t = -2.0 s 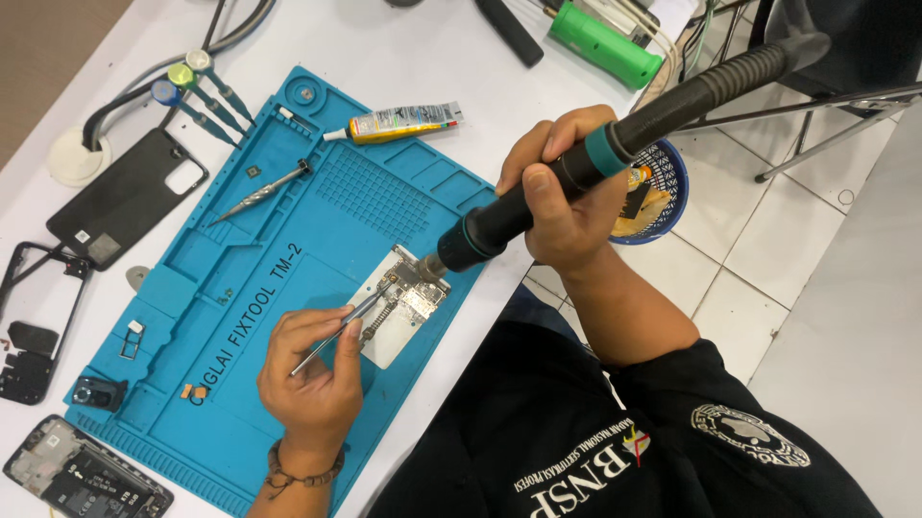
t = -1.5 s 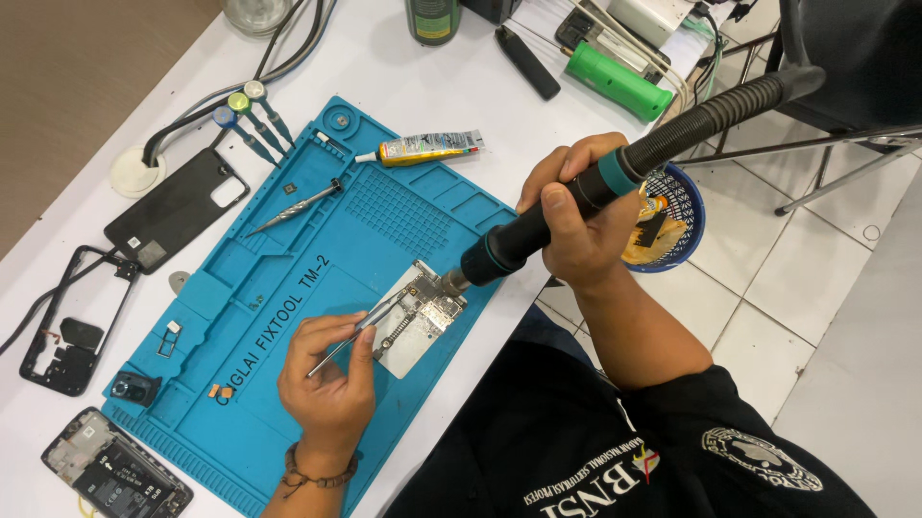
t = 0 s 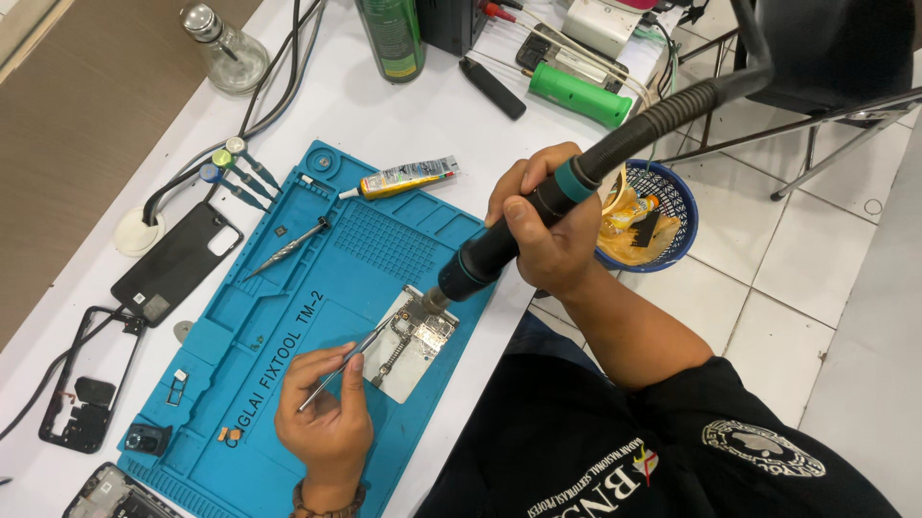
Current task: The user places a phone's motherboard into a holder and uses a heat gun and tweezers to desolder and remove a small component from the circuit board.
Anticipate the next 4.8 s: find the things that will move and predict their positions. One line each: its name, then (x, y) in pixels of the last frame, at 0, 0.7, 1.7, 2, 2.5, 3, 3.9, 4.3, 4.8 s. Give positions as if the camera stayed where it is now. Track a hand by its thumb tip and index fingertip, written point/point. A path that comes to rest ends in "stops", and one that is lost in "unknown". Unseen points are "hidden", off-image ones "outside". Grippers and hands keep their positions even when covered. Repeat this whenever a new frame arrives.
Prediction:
black and teal hot air gun: (521, 224) (520, 228) (526, 226) (528, 224) (537, 219) (543, 216) (547, 221) stops
metal tweezers: (346, 363) (346, 362) (345, 362) (342, 362) (335, 365) (325, 366) stops
left hand: (356, 357)/(346, 362) (354, 357)/(343, 363) (356, 360)/(342, 362) (351, 360)/(340, 360) (346, 363)/(336, 364) (334, 360)/(324, 364) stops
right hand: (511, 198)/(529, 186) (515, 198)/(531, 185) (521, 195)/(537, 180) (526, 193)/(542, 179) (535, 188)/(552, 176) (544, 188)/(558, 175) stops

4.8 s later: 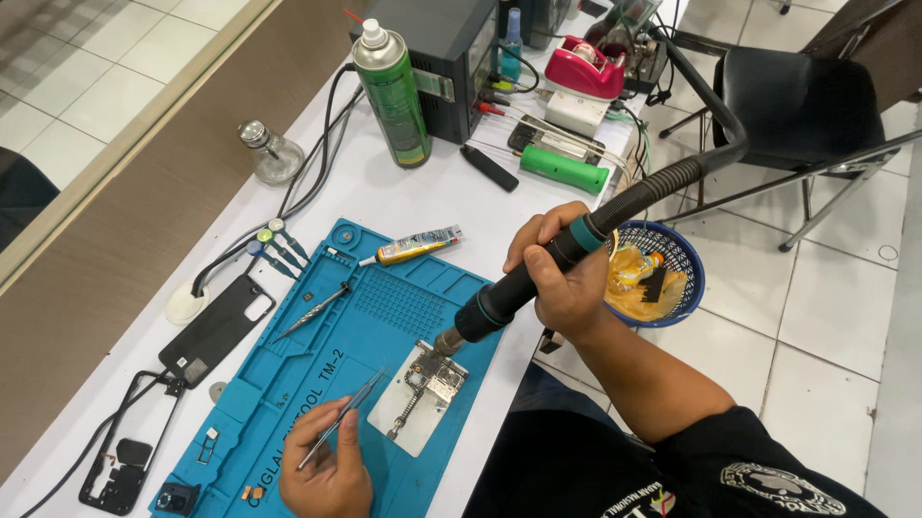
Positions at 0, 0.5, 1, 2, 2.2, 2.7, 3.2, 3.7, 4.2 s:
black and teal hot air gun: (533, 273) (537, 276) (532, 273) (543, 282) (545, 286) (545, 287) (539, 290) (540, 295) (517, 288)
metal tweezers: (343, 416) (340, 418) (344, 415) (318, 418) (318, 419) (319, 420) (325, 418) (332, 428) (365, 420)
left hand: (351, 410)/(339, 413) (349, 410)/(338, 414) (352, 416)/(339, 415) (328, 416)/(313, 418) (329, 415)/(312, 418) (329, 416)/(313, 419) (333, 417)/(320, 414) (338, 422)/(327, 421) (373, 416)/(360, 424)
right hand: (529, 250)/(542, 238) (531, 250)/(545, 237) (527, 247)/(541, 236) (565, 253)/(563, 246) (569, 255)/(567, 244) (565, 257)/(564, 246) (559, 256)/(560, 246) (550, 265)/(555, 253) (529, 254)/(530, 251)

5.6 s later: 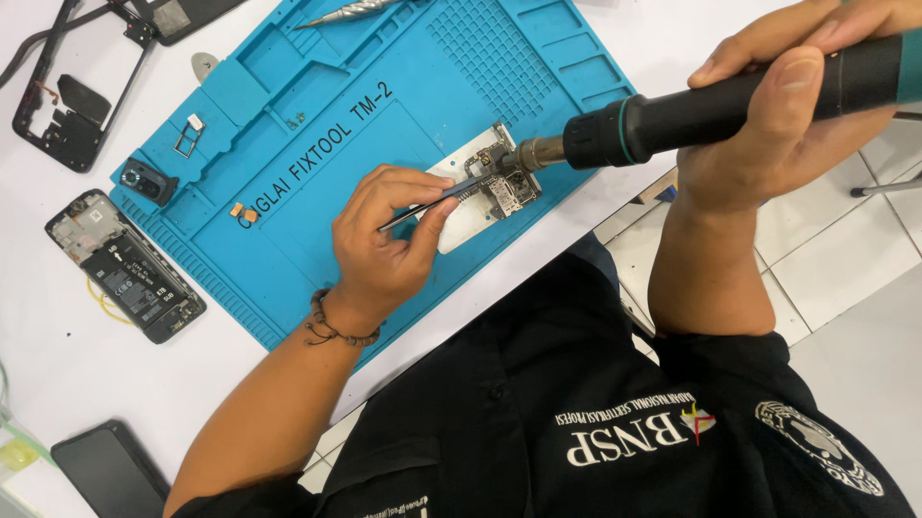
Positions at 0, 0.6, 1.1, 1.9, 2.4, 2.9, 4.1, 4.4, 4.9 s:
black and teal hot air gun: (742, 108) (771, 98) (754, 106) (779, 112) (787, 111) (797, 104) (825, 105) (828, 101) (818, 108)
metal tweezers: (438, 199) (444, 195) (432, 193) (398, 190) (396, 189) (398, 184) (385, 184) (387, 184) (401, 201)
left hand: (453, 197)/(439, 197) (453, 194)/(441, 194) (441, 196)/(430, 192) (410, 189)/(399, 187) (405, 185)/(394, 182) (408, 182)/(394, 179) (396, 179)/(384, 175) (401, 176)/(389, 177) (413, 199)/(401, 198)
right hand: (809, 51)/(802, 38) (843, 42)/(839, 35) (818, 52)/(828, 46) (828, 48)/(853, 36) (838, 43)/(862, 35) (854, 48)/(879, 37) (875, 42)/(901, 34) (897, 39)/(907, 32) (871, 55)/(887, 44)

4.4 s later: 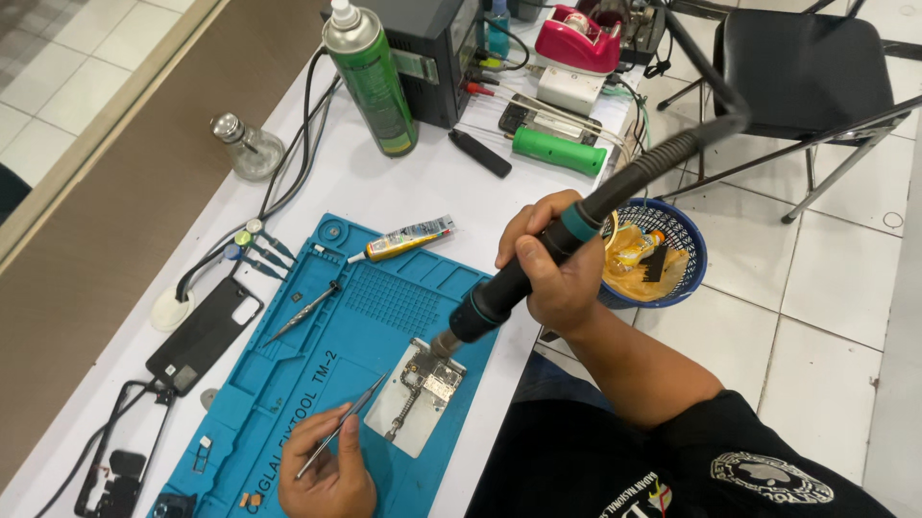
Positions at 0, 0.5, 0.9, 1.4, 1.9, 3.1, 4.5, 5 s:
black and teal hot air gun: (524, 270) (524, 275) (516, 282) (515, 283) (585, 216) (566, 273) (534, 284) (528, 277)
metal tweezers: (341, 423) (354, 431) (360, 430) (360, 430) (350, 428) (352, 429) (368, 433) (368, 427)
left hand: (350, 412)/(342, 417) (363, 425)/(353, 429) (369, 426)/(358, 432) (370, 424)/(358, 429) (358, 421)/(348, 424) (358, 416)/(352, 422) (378, 423)/(368, 430) (378, 424)/(372, 427)
right hand: (524, 238)/(535, 228) (521, 247)/(532, 236) (517, 246)/(527, 238) (514, 246)/(525, 237) (612, 181)/(617, 180) (583, 236)/(586, 228) (536, 251)/(544, 243) (532, 247)/(539, 239)

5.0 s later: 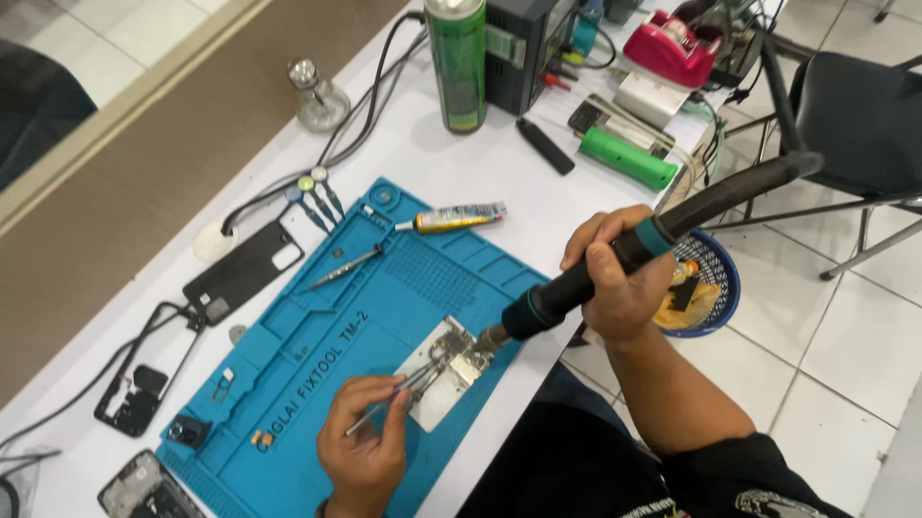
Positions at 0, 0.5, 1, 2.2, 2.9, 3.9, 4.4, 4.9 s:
black and teal hot air gun: (585, 276) (556, 277) (552, 278) (549, 278) (548, 283) stops
right hand: (596, 247)/(603, 241) (575, 240)/(571, 260) (568, 245)/(564, 263) (559, 242)/(568, 240) (561, 246)/(563, 255) (555, 250)/(560, 245) stops

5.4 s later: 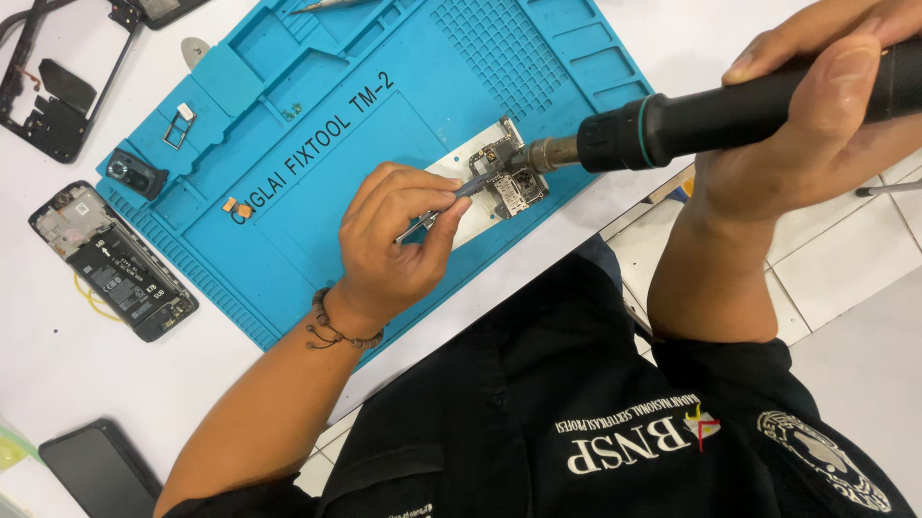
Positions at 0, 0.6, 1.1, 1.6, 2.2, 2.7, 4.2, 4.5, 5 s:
black and teal hot air gun: (756, 112) (747, 114) (746, 112) (743, 114) (742, 115) (743, 116) (746, 113) (745, 106) (737, 101)
metal tweezers: (452, 197) (453, 198) (451, 198) (450, 200) (454, 202) (452, 203) (453, 201) (436, 194) (434, 192)
right hand: (858, 42)/(835, 39) (847, 46)/(833, 39) (853, 42)/(820, 53) (855, 45)/(818, 51) (852, 45)/(790, 69) (846, 48)/(818, 50) (853, 44)/(819, 55) (856, 35)/(792, 74) (845, 25)/(764, 74)

